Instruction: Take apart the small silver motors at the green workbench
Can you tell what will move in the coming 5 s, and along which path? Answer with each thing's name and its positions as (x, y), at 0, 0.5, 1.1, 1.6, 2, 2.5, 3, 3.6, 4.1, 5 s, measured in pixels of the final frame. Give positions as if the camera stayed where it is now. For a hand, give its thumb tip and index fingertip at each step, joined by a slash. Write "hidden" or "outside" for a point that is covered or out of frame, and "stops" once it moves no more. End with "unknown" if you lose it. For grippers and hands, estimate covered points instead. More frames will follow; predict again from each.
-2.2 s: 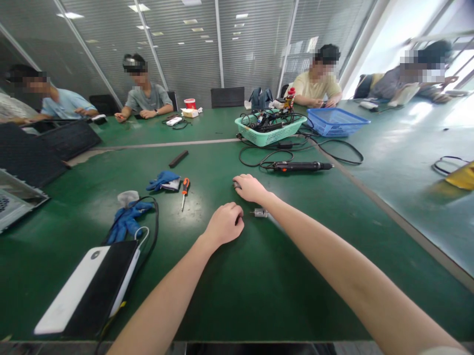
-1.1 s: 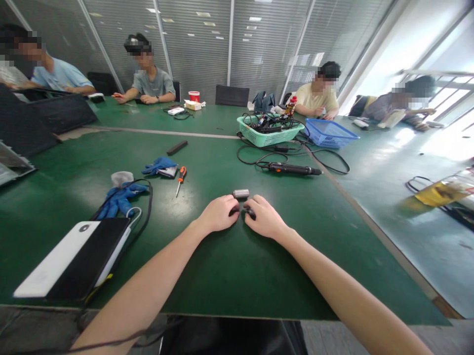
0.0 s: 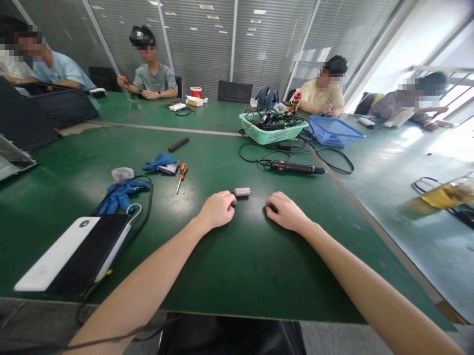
small silver motor: (243, 191) (243, 191) (243, 191) (244, 192) (248, 201) (252, 203) (252, 203) (249, 200) (250, 200) (255, 177)
curved black magnet piece: hidden hidden hidden (234, 195) (236, 203) (238, 205) (238, 205) (236, 203) (236, 204) (241, 211)
curved black magnet piece: (273, 208) (333, 202) (333, 204) (333, 203) (334, 203) (333, 205) (333, 205) (321, 209) (256, 222) (266, 220)
left hand: (228, 207)/(234, 207) (228, 207)/(234, 207) (232, 201)/(236, 198) (239, 198)/(240, 192) (242, 207)/(243, 201) (245, 209)/(246, 203) (244, 208)/(246, 202) (243, 206)/(244, 199) (242, 208)/(245, 199) (247, 214)/(246, 214)
right hand: (269, 208)/(268, 209) (326, 201)/(327, 201) (323, 204)/(326, 204) (323, 202)/(325, 202) (323, 203)/(325, 203) (323, 205)/(325, 205) (323, 205)/(326, 205) (313, 211)/(312, 209) (254, 221)/(248, 220) (261, 220)/(256, 213)

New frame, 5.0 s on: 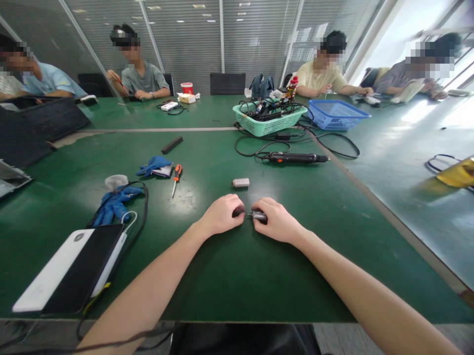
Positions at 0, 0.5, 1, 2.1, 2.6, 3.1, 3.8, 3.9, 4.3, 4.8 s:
small silver motor: (241, 182) (241, 182) (241, 182) (222, 158) (247, 195) (253, 208) (257, 210) (258, 210) (253, 201) (252, 201)
small silver motor: (258, 215) (258, 214) (256, 215) (250, 208) (252, 213) (253, 227) (258, 230) (259, 228) (255, 220) (255, 221)
curved black magnet piece: (237, 212) (239, 214) (239, 214) (235, 210) (238, 214) (239, 226) (244, 228) (244, 227) (242, 221) (241, 222)
curved black magnet piece: (264, 220) (265, 219) (264, 219) hidden (261, 198) (266, 212) (270, 212) (270, 212) (264, 205) (265, 204)
left hand: (243, 215)/(242, 215) (244, 216)/(244, 216) (245, 217)/(244, 216) (240, 213)/(242, 210) (242, 220)/(242, 215) (248, 232)/(243, 226) (253, 235)/(252, 227) (253, 235)/(251, 228) (250, 227)/(249, 220) (250, 228)/(248, 220)
right hand: (259, 220)/(252, 214) (258, 219)/(252, 213) (255, 220)/(250, 214) (225, 163)/(228, 160) (253, 200)/(248, 193) (258, 215)/(252, 205) (261, 216)/(255, 204) (261, 215)/(255, 206) (257, 206)/(251, 195) (259, 208)/(254, 194)

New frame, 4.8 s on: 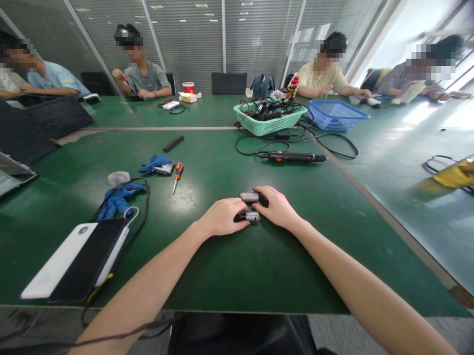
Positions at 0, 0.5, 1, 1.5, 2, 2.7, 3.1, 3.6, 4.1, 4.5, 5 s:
curved black magnet piece: (263, 200) (263, 200) (265, 221) (264, 221) (264, 219) stops
left hand: (247, 223)/(246, 215) (251, 225)/(248, 218) (246, 224)/(244, 217) (244, 219)/(242, 218) (246, 216)/(244, 218) (246, 215)/(245, 215) (247, 215)/(247, 214) (244, 214)/(245, 214) stops
right hand: (257, 204)/(252, 190) (257, 204)/(252, 190) (256, 222)/(250, 215) (256, 221)/(249, 214) (256, 219)/(251, 213) (257, 218)/(251, 211) stops

